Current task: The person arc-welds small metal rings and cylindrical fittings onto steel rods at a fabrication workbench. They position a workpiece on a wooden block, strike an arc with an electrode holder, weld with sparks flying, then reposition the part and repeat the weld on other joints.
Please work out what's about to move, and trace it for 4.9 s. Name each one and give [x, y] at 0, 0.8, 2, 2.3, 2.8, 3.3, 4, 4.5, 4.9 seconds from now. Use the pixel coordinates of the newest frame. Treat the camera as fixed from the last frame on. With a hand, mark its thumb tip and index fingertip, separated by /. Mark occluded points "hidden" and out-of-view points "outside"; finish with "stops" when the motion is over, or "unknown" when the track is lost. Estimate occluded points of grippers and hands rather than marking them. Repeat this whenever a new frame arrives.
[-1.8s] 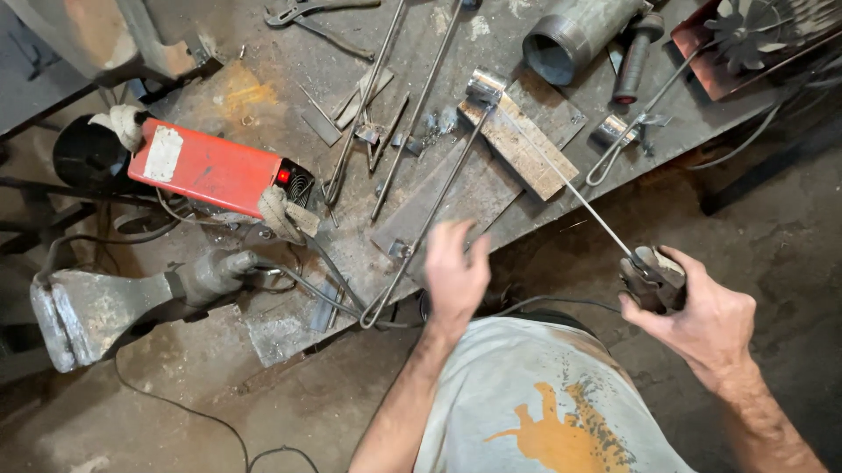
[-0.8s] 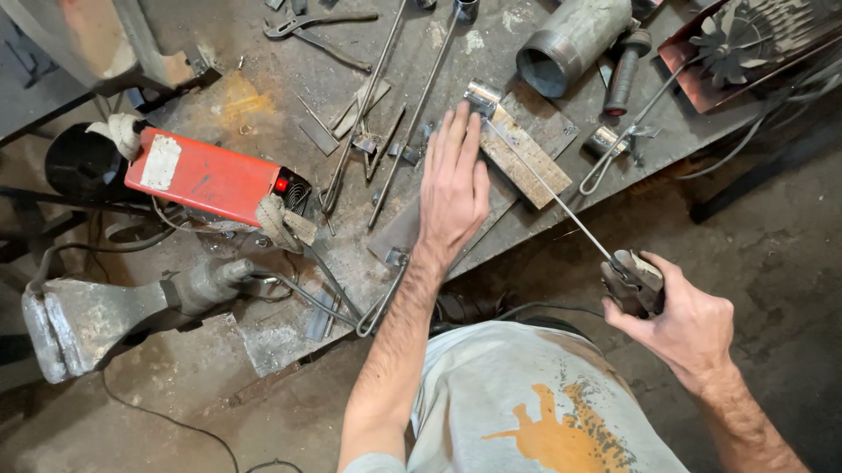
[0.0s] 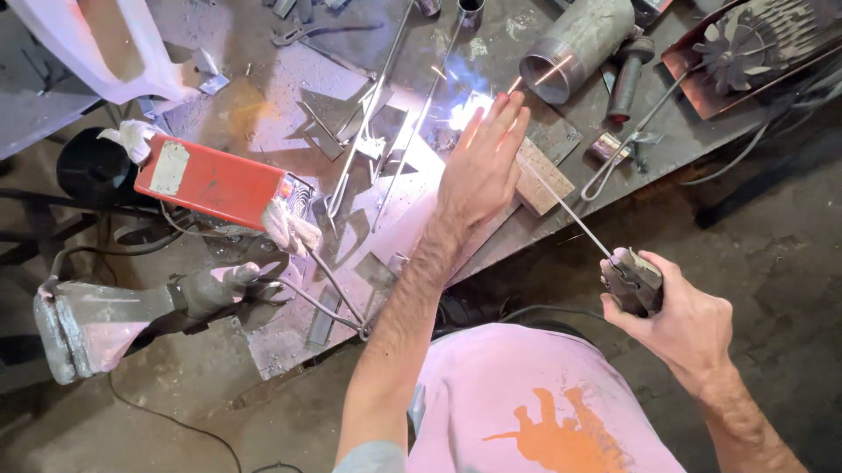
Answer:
welding electrode holder with electrode: [633, 281] [633, 281] [683, 303] [684, 304] [684, 306] [703, 307] [676, 311] [661, 306] [647, 296]
loop-handled steel rod with cup: [428, 226] [428, 226] [428, 226] [437, 229] [431, 229] [411, 220] [440, 230] [448, 228] [467, 194]
left hand: [512, 159]/[521, 108] [513, 156]/[520, 109] [391, 308]/[372, 290] [401, 316]/[382, 305] [389, 308]/[383, 296] [382, 326]/[380, 318] [397, 304]/[387, 307] [410, 291]/[396, 298] [445, 217]/[441, 183]
right hand: [605, 298]/[644, 253] [606, 297]/[647, 253] [643, 313]/[695, 274] [647, 315]/[697, 279] [648, 319]/[696, 281] [663, 320]/[717, 292] [642, 325]/[687, 280] [628, 323]/[670, 275] [619, 316]/[660, 267]

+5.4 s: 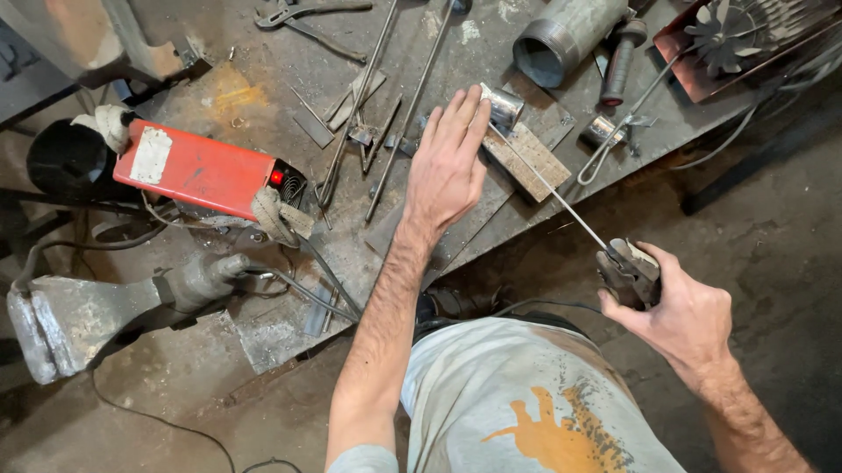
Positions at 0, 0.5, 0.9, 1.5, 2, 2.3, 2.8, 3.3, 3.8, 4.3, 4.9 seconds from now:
welding electrode holder with electrode: [629, 273] [626, 267] [627, 267] [624, 268] [632, 282] [665, 287] [672, 294] [695, 298] [740, 318] [743, 313] [751, 331]
loop-handled steel rod with cup: [455, 177] [455, 177] [455, 177] [455, 177] [455, 177] [455, 177] [427, 219] [435, 210] [427, 210] [418, 81] [386, 67]
left hand: [471, 157]/[483, 99] [495, 157]/[506, 102] [505, 152]/[513, 100] [500, 154]/[513, 101] [472, 155]/[477, 100] [358, 272]/[344, 251] [389, 307]/[379, 311] [400, 309]/[385, 308] [377, 327]/[367, 333] [396, 184]/[383, 187] [367, 142]/[353, 137]
right hand: [602, 294]/[643, 244] [599, 288]/[638, 240] [599, 285]/[642, 240] [595, 288]/[637, 239] [603, 296]/[645, 249] [625, 298]/[673, 264] [636, 306]/[687, 279] [657, 308]/[701, 290] [689, 320]/[736, 302] [701, 318]/[738, 297] [710, 332]/[746, 312]

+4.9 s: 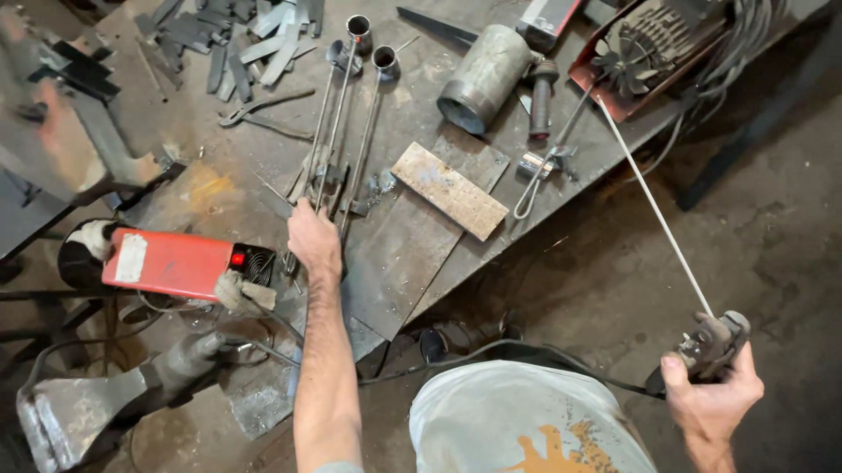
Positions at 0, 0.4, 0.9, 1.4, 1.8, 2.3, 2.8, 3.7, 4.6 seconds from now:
welding electrode holder with electrode: [710, 346] [730, 342] [725, 333] [707, 335] [666, 327] [695, 336] [726, 341] [748, 347] [738, 345]
loop-handled steel rod: [554, 150] [554, 150] [547, 136] [375, 236] [395, 238] [404, 236] [457, 247] stops
small cylindrical metal fitting: [530, 166] [530, 166] [530, 166] [530, 166] [530, 166] [530, 166] [509, 159] [477, 149] [466, 142]
left hand: [323, 207]/[309, 206] [528, 190]/[499, 182] [518, 191]/[503, 190] [348, 339]/[340, 341] [358, 314]/[345, 320] [358, 315]/[344, 321] [524, 225]/[535, 200] [484, 160]/[471, 130] [478, 156]/[449, 125]
right hand: [667, 351]/[706, 324] [689, 350]/[719, 332] [692, 355]/[715, 328] [673, 343]/[688, 319] [635, 336]/[648, 309] [663, 346]/[677, 320] [697, 349]/[701, 320] [721, 356]/[723, 331] [713, 355]/[715, 329]

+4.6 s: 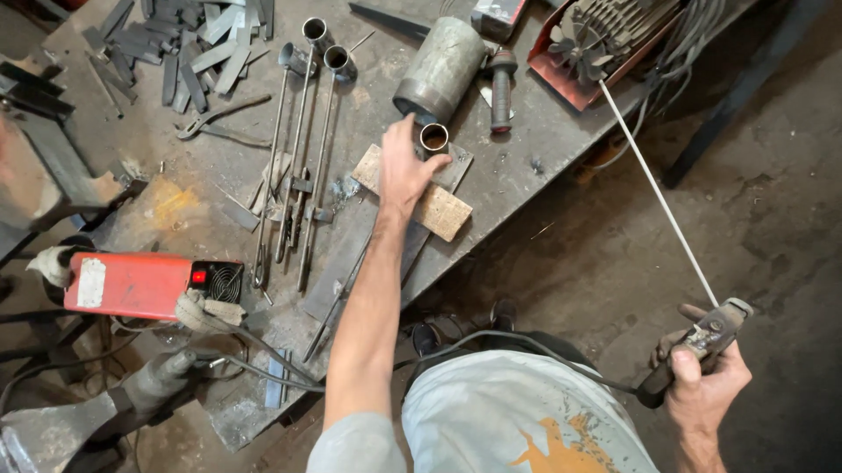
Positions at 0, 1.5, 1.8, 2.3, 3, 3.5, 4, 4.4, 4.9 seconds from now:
welding electrode holder with electrode: [708, 334] [617, 327] [614, 328] [602, 325] [585, 317] [536, 325] [527, 312] stops
loop-handled steel rod: [346, 282] [328, 267] [326, 268] [319, 273] [283, 284] [265, 279] [269, 275] stops
left hand: [442, 153]/[411, 123] [364, 279]/[359, 252] [364, 277]/[359, 253] [363, 277]/[358, 253] [351, 295]/[338, 281] [351, 296]/[341, 282] stops
right hand: [681, 346]/[687, 317] [585, 341]/[607, 311] [580, 342]/[605, 309] [571, 342]/[595, 315] [557, 333]/[581, 312] [509, 337]/[547, 306] [504, 327]/[539, 294] stops

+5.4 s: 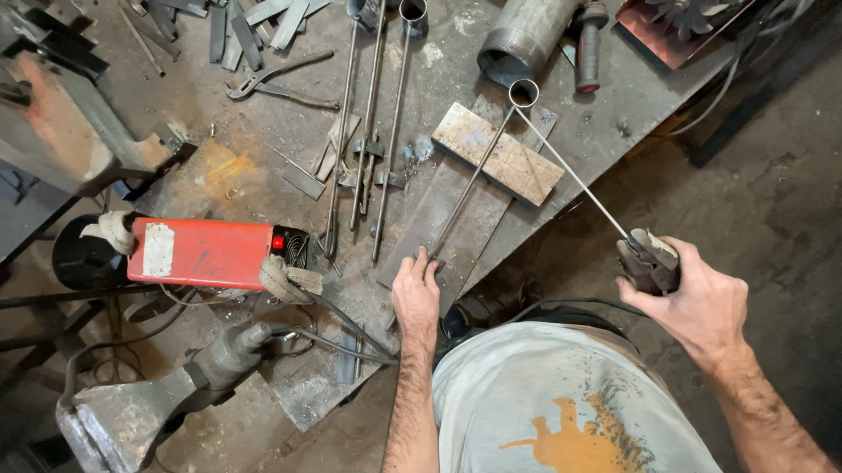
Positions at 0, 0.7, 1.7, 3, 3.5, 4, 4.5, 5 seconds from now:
welding electrode holder with electrode: [649, 261] [648, 258] [650, 255] [661, 257] [662, 258] [662, 262] [663, 263] [669, 266]
left hand: [433, 262]/[423, 247] [432, 262]/[424, 247] [433, 259]/[423, 244] [428, 261]/[419, 247] [427, 260]/[418, 246] [428, 261]/[418, 246] [430, 266]/[414, 250] [417, 284]/[410, 290]
right hand: [621, 279]/[662, 240] [621, 279]/[664, 238] [621, 271]/[664, 231] [630, 273]/[674, 233] [631, 275]/[673, 235] [631, 277]/[674, 238] [632, 277]/[675, 239] [638, 280]/[682, 245]

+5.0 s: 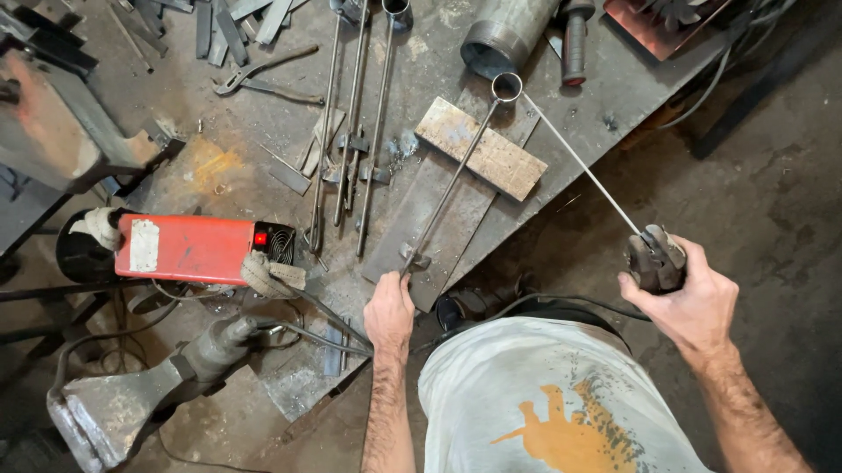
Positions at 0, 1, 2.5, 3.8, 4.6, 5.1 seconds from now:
welding electrode holder with electrode: [655, 259] [665, 261] [634, 270] [637, 265] [637, 272] [630, 268]
loop-handled steel rod: [438, 206] [440, 228] [422, 238] stops
small cylindrical metal fitting: [507, 88] [497, 117] [468, 125] [477, 117] [467, 120] [466, 121]
left hand: [406, 278]/[399, 283] [406, 304]/[410, 317] [385, 321]/[381, 327] [390, 321]/[383, 318] stops
right hand: [624, 272]/[669, 237] [629, 275]/[676, 240] [618, 294]/[642, 239] [617, 290]/[644, 235] [619, 291]/[643, 244] [613, 290]/[636, 239]

